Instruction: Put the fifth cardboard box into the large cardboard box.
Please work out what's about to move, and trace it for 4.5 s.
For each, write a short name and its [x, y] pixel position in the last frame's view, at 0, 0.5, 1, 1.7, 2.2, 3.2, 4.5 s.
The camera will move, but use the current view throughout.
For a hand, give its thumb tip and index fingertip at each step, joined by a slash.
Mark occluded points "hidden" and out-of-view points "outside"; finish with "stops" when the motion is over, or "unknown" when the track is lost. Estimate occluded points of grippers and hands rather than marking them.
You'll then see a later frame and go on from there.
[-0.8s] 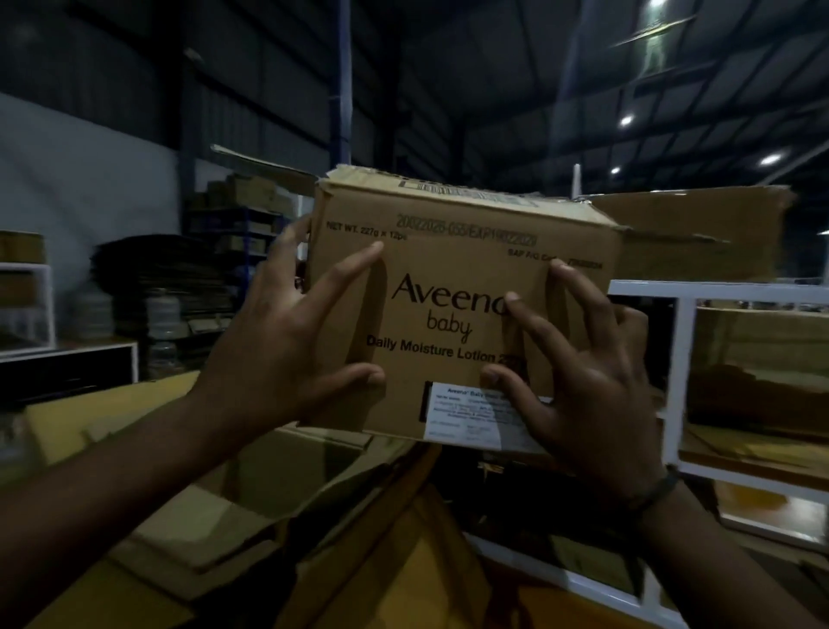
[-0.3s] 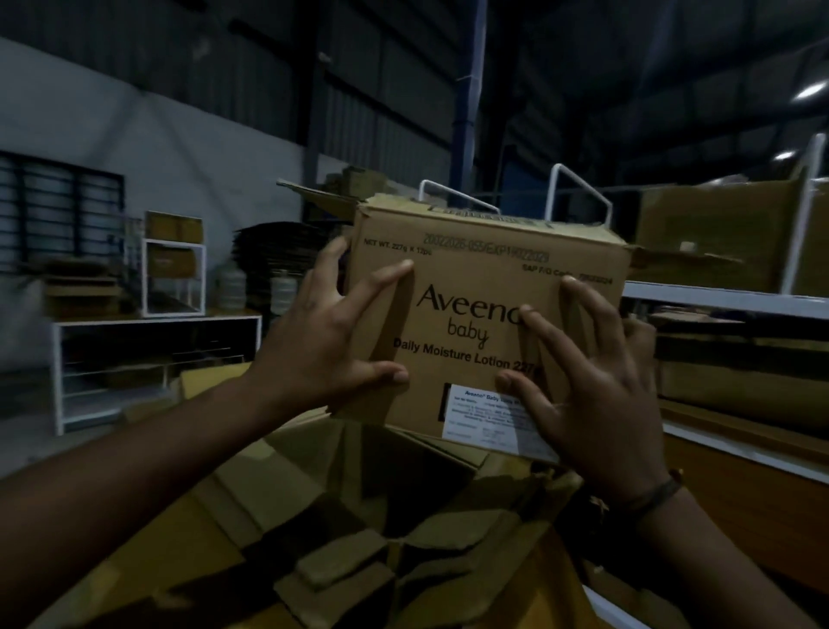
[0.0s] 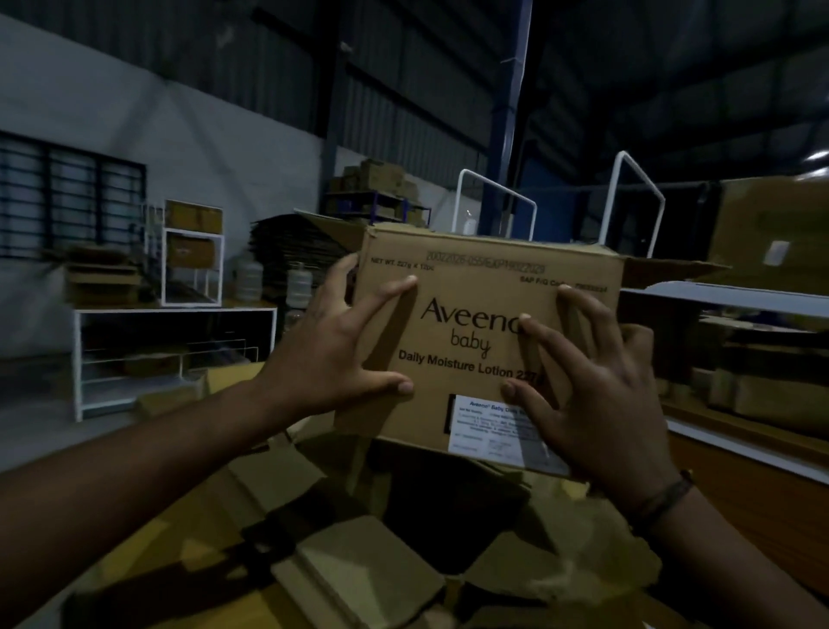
Aveeno baby cardboard box: [477, 348] [379, 363] [355, 406] [392, 410] [413, 419] [398, 434] [401, 448]
left hand: [409, 388]/[410, 274] [339, 388]/[354, 302] [328, 423]/[351, 340] [344, 456]/[351, 374] [345, 453]/[363, 406] [345, 427]/[362, 404] [366, 398]/[365, 440]
right hand: [511, 391]/[532, 324] [398, 421]/[414, 333] [369, 472]/[388, 369] [402, 490]/[474, 429] [446, 515]/[465, 509] [431, 477]/[461, 476] [457, 456]/[449, 476]

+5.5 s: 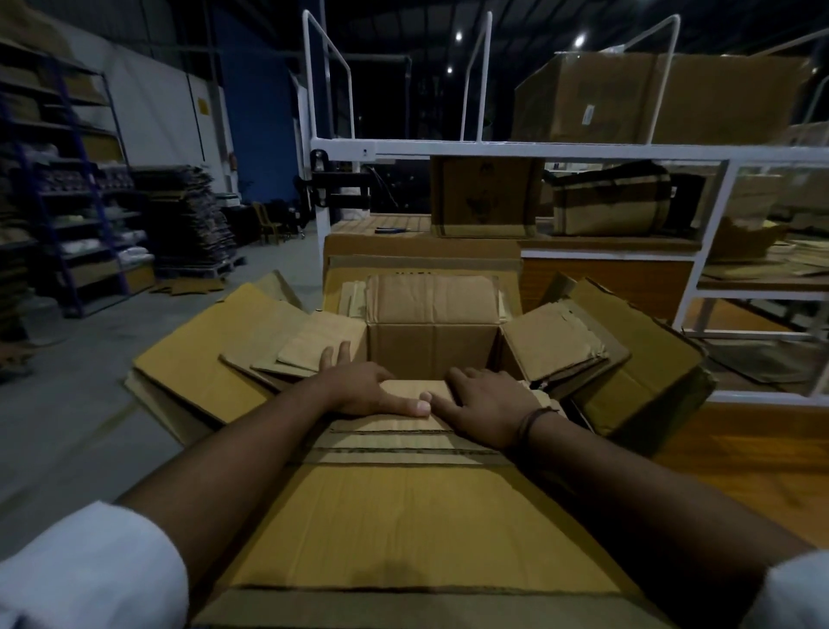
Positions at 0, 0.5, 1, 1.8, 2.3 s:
left hand: [428, 411]/[387, 379] [412, 356]/[378, 332] [408, 290]/[386, 254] [421, 341]/[413, 313] [387, 352]/[364, 333]
right hand: [424, 393]/[452, 398] [460, 360]/[488, 347] [458, 299]/[474, 279] [435, 355]/[444, 308] [479, 350]/[504, 334]

